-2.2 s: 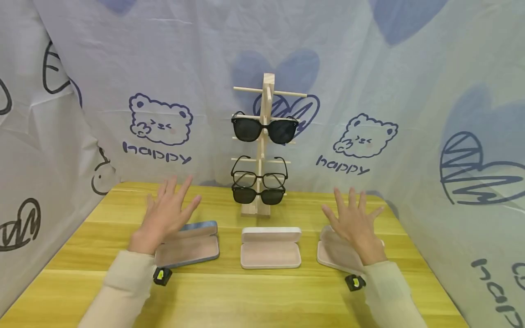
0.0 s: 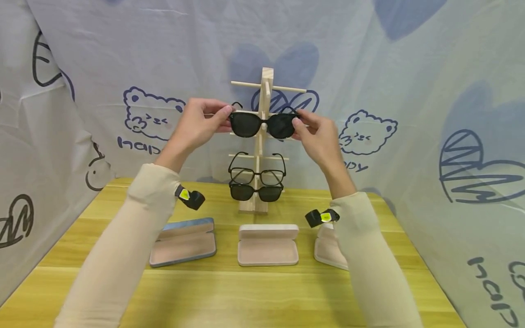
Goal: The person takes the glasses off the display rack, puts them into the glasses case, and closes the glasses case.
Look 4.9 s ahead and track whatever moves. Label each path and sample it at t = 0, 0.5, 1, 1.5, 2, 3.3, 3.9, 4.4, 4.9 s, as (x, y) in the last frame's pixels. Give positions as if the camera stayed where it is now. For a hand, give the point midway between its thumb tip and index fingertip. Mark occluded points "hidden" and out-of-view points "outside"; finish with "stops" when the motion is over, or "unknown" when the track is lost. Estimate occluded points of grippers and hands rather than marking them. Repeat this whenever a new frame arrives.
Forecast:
black sunglasses: (263, 124) (260, 138) (255, 166) (247, 182) (247, 194) (260, 210) stops
left hand: (233, 113) (226, 125) (221, 155) (215, 171) (215, 185) (225, 190) stops
right hand: (293, 117) (293, 128) (289, 154) (282, 169) (283, 181) (287, 197) (284, 198) stops

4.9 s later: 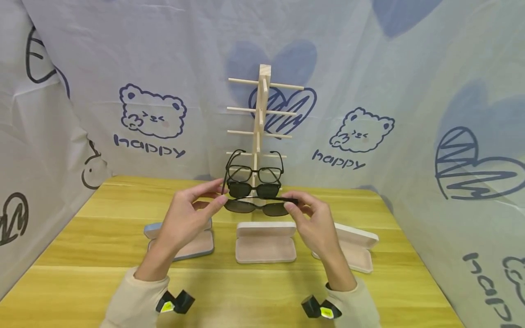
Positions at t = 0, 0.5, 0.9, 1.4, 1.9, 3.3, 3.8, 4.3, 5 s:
black sunglasses: (259, 207) (258, 208) (258, 208) (257, 209) (256, 210) (243, 219) (227, 226) (208, 233) (191, 239)
left hand: (226, 188) (227, 190) (227, 191) (227, 193) (227, 196) (218, 209) (203, 214) (186, 222) (168, 229)
right hand: (280, 198) (279, 200) (279, 201) (278, 201) (277, 199) (269, 204) (254, 212) (237, 221) (221, 225)

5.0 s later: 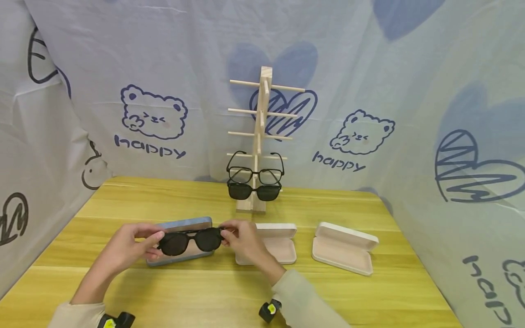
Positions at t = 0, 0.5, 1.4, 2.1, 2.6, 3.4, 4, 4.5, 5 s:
black sunglasses: (191, 240) (185, 242) (180, 243) stops
left hand: (168, 230) (162, 234) (155, 237) stops
right hand: (221, 226) (216, 228) (211, 229) (211, 230) stops

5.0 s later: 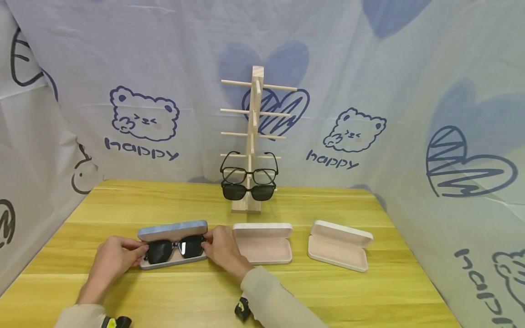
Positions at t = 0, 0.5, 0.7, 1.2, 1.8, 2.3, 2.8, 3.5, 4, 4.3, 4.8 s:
left hand: (151, 244) (147, 242) (140, 231) (145, 223) (147, 225) (148, 228) (148, 230) (150, 234) (153, 243) (152, 245) (158, 221)
right hand: (205, 235) (208, 233) (209, 226) (203, 218) (202, 221) (201, 225) (202, 226) (202, 232) (202, 237) (203, 241) (207, 233)

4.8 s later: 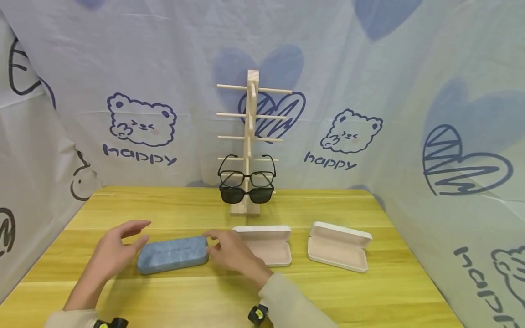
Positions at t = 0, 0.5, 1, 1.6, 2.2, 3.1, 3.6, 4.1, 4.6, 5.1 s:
black-framed clear glasses: (246, 178) (246, 178) (246, 178) (246, 178) (246, 178) (246, 186) (247, 197) (250, 214) (249, 220) (249, 223)
left hand: (157, 225) (188, 201) (211, 175) (220, 167) (222, 168) (220, 176) (219, 193) (219, 206) (219, 212) (218, 213)
right hand: (206, 237) (240, 203) (274, 177) (272, 171) (270, 171) (269, 176) (274, 187) (278, 197) (276, 201) (275, 204)

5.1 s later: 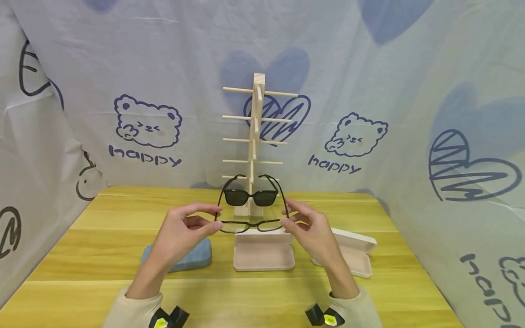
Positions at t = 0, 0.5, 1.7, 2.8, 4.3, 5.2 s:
right hand: (280, 206) (276, 209) (273, 217) (271, 218) (275, 214) (278, 214)

